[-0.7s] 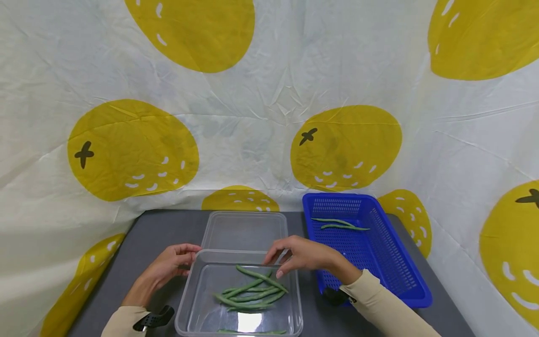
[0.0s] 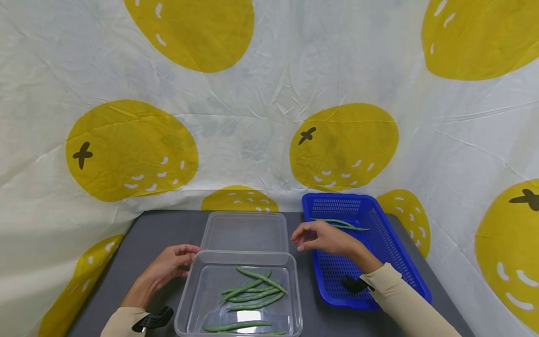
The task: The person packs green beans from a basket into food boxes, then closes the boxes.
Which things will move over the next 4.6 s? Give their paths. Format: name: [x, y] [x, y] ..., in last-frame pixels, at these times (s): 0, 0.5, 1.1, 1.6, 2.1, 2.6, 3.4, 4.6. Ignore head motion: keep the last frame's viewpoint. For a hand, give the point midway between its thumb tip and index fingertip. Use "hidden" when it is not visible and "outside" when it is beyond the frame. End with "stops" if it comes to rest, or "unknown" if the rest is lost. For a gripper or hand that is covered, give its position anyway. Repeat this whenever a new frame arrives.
right hand: [301, 246] [314, 234] [328, 227] [337, 224] [344, 226] [348, 231] [348, 235] [351, 232]

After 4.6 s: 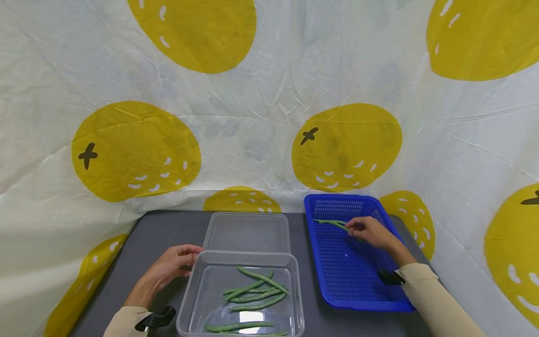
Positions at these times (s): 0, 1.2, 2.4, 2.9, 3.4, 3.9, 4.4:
green bean: [340, 226] [309, 225] [276, 247] [262, 257] [256, 295] stops
right hand: [354, 232] [324, 233] [294, 251] [282, 262] [276, 268] [289, 256] [308, 233]

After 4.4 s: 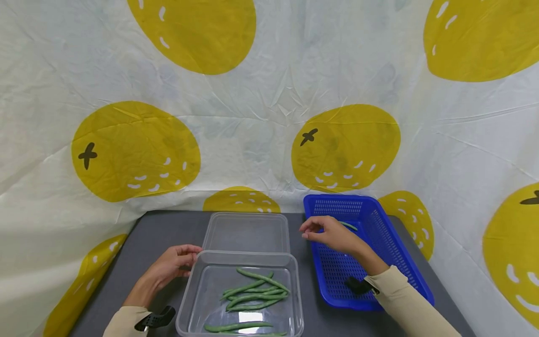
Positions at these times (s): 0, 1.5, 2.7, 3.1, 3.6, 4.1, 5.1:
green bean: [345, 224] [345, 224] [334, 222] [334, 223] [334, 220] [331, 215] [315, 203]
right hand: [308, 236] [338, 220] [347, 229] [348, 234] [352, 232] [348, 228] [328, 222]

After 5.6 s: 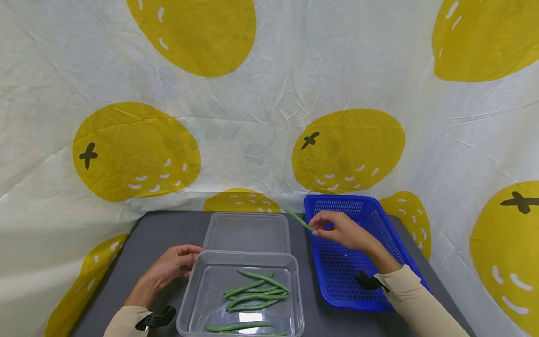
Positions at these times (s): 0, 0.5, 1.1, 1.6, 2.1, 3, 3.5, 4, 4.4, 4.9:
green bean: [301, 221] [287, 228] [274, 240] [264, 255] [256, 271] [260, 312] stops
left hand: [204, 256] [204, 256] [205, 256] [205, 257] [205, 256] [205, 256] [205, 244] [209, 228] [209, 224] [206, 222]
right hand: [318, 233] [306, 239] [293, 251] [283, 265] [276, 280] [272, 281] [282, 229] [290, 220] stops

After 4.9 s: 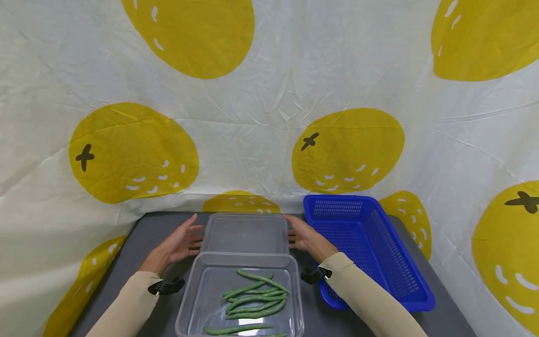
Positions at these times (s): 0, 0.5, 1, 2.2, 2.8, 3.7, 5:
translucent plastic box lid: [245, 236] [243, 226] [238, 229] [242, 255] [241, 283] [242, 298] [241, 298]
left hand: [204, 223] [198, 219] [198, 220] [201, 234] [201, 253] [202, 261] [202, 260]
right hand: [292, 220] [289, 214] [288, 220] [292, 225] [293, 249] [294, 261] [295, 262]

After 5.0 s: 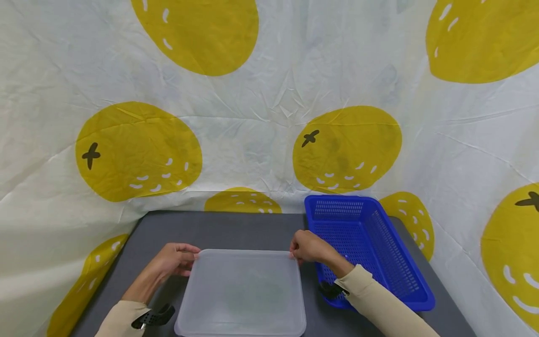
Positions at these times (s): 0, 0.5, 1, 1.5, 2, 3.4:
left hand: [204, 256] [207, 253] [224, 271] [233, 282] [242, 291] [243, 290]
right hand: [296, 259] [283, 265] [272, 275] [267, 281] [261, 289] [261, 289]

